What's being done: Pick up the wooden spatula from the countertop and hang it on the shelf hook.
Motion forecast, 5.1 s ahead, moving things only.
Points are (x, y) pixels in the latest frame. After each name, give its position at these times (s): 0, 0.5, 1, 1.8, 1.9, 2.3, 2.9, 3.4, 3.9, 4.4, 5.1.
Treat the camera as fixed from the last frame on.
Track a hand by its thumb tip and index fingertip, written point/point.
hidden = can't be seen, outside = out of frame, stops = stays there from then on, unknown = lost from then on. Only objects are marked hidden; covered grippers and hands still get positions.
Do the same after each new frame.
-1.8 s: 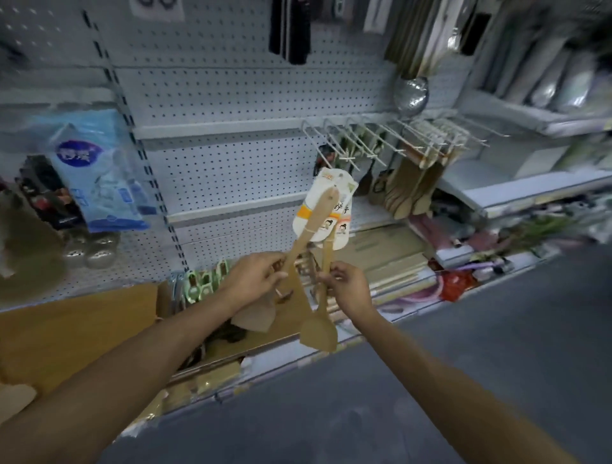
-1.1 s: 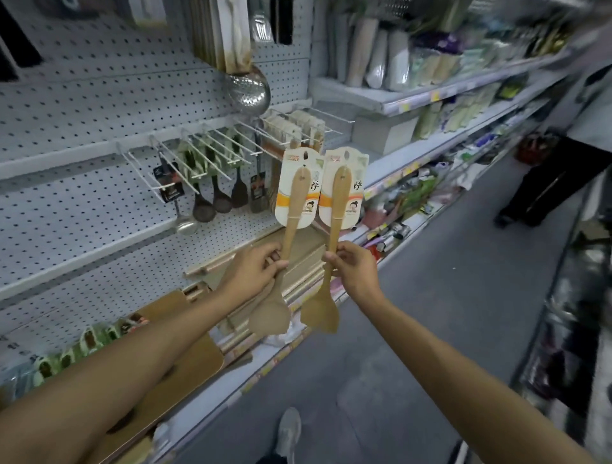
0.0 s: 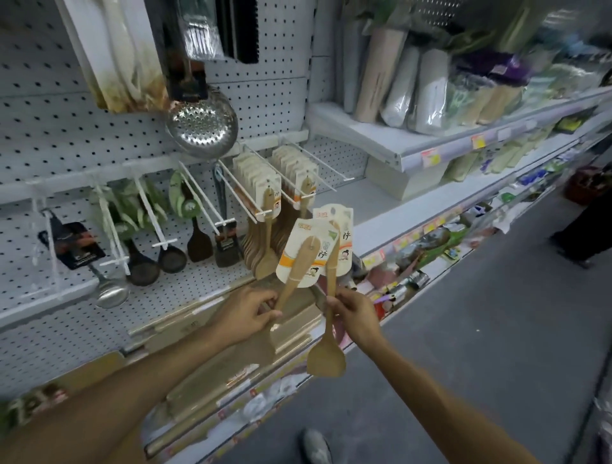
wooden spatula with card label: (331, 290) (339, 269) (330, 263) (303, 216) (303, 216) (303, 216) (303, 216) (303, 216) (303, 216) (303, 216) hidden
wooden spatula with card label: (286, 292) (297, 271) (299, 266) (290, 280) (293, 282) (295, 281) (288, 262) (281, 254) (272, 231) (272, 231) hidden
left hand: (282, 315)/(278, 310) (310, 287)/(306, 282) (316, 276)/(310, 274) (304, 288)/(302, 288) (304, 292)/(301, 291) (308, 287)/(308, 285) (302, 271)/(301, 273) (294, 263)/(292, 252) (238, 288)/(227, 271) (46, 457)/(19, 418) unknown
right hand: (330, 300)/(330, 310) (346, 263)/(348, 275) (340, 257)/(344, 266) (317, 273)/(309, 256) (312, 270)/(306, 262) (307, 255)/(301, 250) (292, 230)/(288, 227) (284, 227)/(282, 228) (258, 275)/(239, 263) (110, 387)/(75, 367) outside

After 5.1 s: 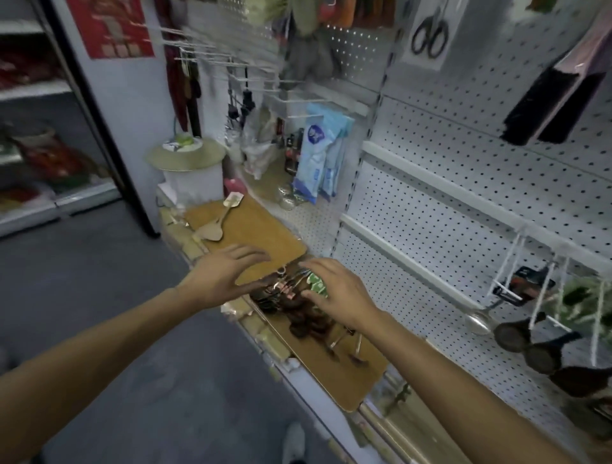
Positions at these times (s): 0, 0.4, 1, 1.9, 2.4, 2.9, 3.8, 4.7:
wooden spatula with card label: (221, 218) (221, 218) (221, 218) (222, 214) (221, 213) (200, 189) (260, 228) outside
wooden spatula with card label: hidden hidden (200, 171) (211, 208) (211, 208) (184, 178) (233, 202) (417, 400)
left hand: (266, 282)/(270, 259) (233, 232)/(236, 213) (200, 196)/(203, 184) (210, 211)/(213, 208) (214, 214)/(215, 213) (189, 195)/(187, 188) (234, 218)/(238, 216) (402, 418)/(411, 418)
right hand: (301, 291)/(302, 260) (257, 233)/(256, 213) (221, 199)/(221, 185) (218, 211)/(225, 212) (214, 216)/(214, 213) (193, 195)/(195, 195) (244, 235)/(243, 232) outside

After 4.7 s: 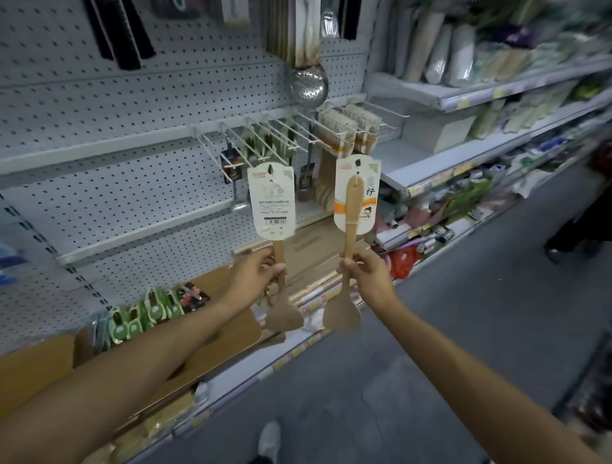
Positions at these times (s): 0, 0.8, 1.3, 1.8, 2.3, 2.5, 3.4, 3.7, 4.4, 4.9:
wooden spatula with card label: (349, 249) (391, 199) (395, 189) (406, 180) (398, 180) (394, 183) (387, 181) (385, 182) (373, 172) (364, 161)
wooden spatula with card label: (278, 249) (347, 192) (359, 180) (376, 181) (376, 178) (372, 178) (370, 185) (370, 184) (369, 182) (373, 189)
left hand: (284, 266)/(286, 261) (349, 203)/(351, 204) (365, 186)/(369, 188) (381, 186)/(385, 183) (384, 183)/(389, 178) (381, 183)/(385, 179) (378, 187)/(380, 186) (379, 186)/(381, 183) (378, 184)/(382, 180) (378, 193)/(384, 188)
right hand: (344, 261)/(342, 261) (389, 208)/(386, 210) (396, 195)/(396, 197) (410, 183)/(412, 183) (404, 183)/(404, 181) (401, 184)/(400, 181) (394, 182)/(394, 179) (392, 181)/(392, 181) (386, 166)/(385, 159) (381, 174)/(375, 167)

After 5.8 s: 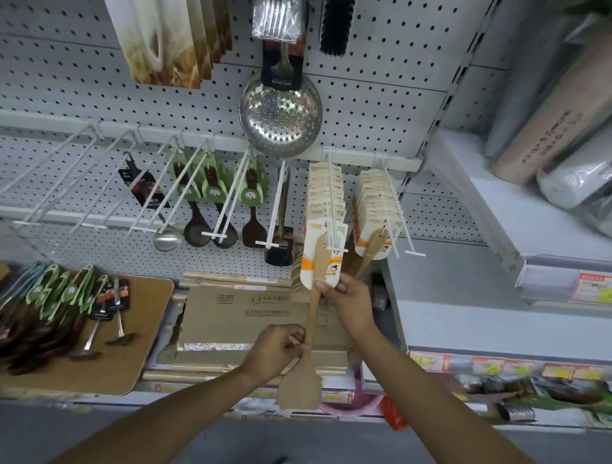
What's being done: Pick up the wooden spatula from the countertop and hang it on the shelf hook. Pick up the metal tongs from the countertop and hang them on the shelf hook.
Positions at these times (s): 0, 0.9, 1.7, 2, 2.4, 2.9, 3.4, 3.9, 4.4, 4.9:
wooden spatula with card label: (313, 314) (317, 261) stops
left hand: (309, 347)/(310, 347) (287, 330)/(289, 308) outside/(5, 321) outside outside outside outside outside outside outside
right hand: (319, 285)/(318, 275) (323, 297)/(327, 284) (66, 346)/(62, 311) outside outside outside outside outside outside outside

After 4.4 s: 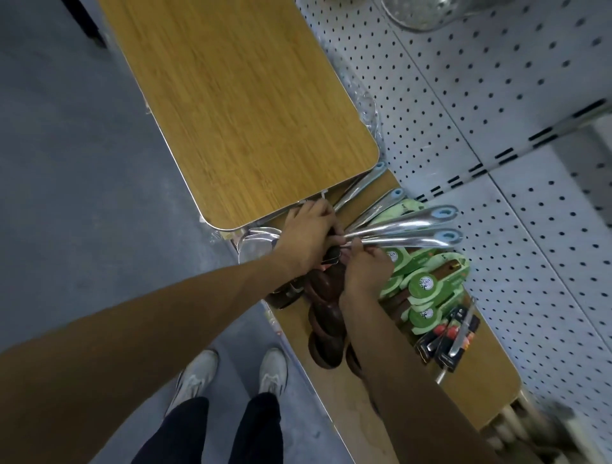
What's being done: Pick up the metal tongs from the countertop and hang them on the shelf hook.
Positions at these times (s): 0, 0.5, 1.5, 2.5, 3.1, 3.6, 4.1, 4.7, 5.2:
steel turner with blue-tipped handle: (368, 243) (456, 321) hidden hidden hidden hidden hidden hidden hidden
steel turner with blue-tipped handle: (352, 234) (407, 292) hidden hidden hidden hidden hidden hidden hidden
left hand: (344, 238)/(340, 232) (352, 294)/(355, 294) unknown
right hand: (357, 242)/(350, 247) (411, 308)/(404, 320) unknown

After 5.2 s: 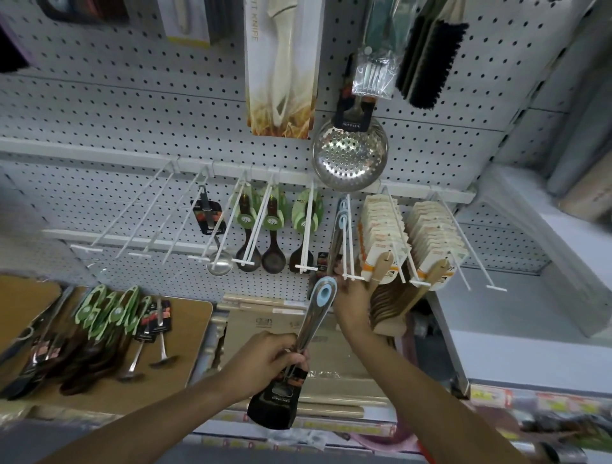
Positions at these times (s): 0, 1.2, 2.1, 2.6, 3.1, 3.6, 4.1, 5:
steel turner with blue-tipped handle: (299, 352) (331, 320) (333, 261) (333, 261) (333, 261) hidden hidden hidden
left hand: (302, 354)/(307, 358) (325, 330)/(322, 337) (308, 301)/(303, 276) (202, 324)/(203, 291) (23, 367)/(35, 327) outside outside (35, 339)/(37, 331)
right hand: (336, 281)/(333, 279) (336, 285)/(335, 294) (333, 303)/(331, 293) (250, 310)/(237, 284) (96, 343)/(79, 308) outside (11, 353)/(21, 338) (41, 335)/(42, 336)

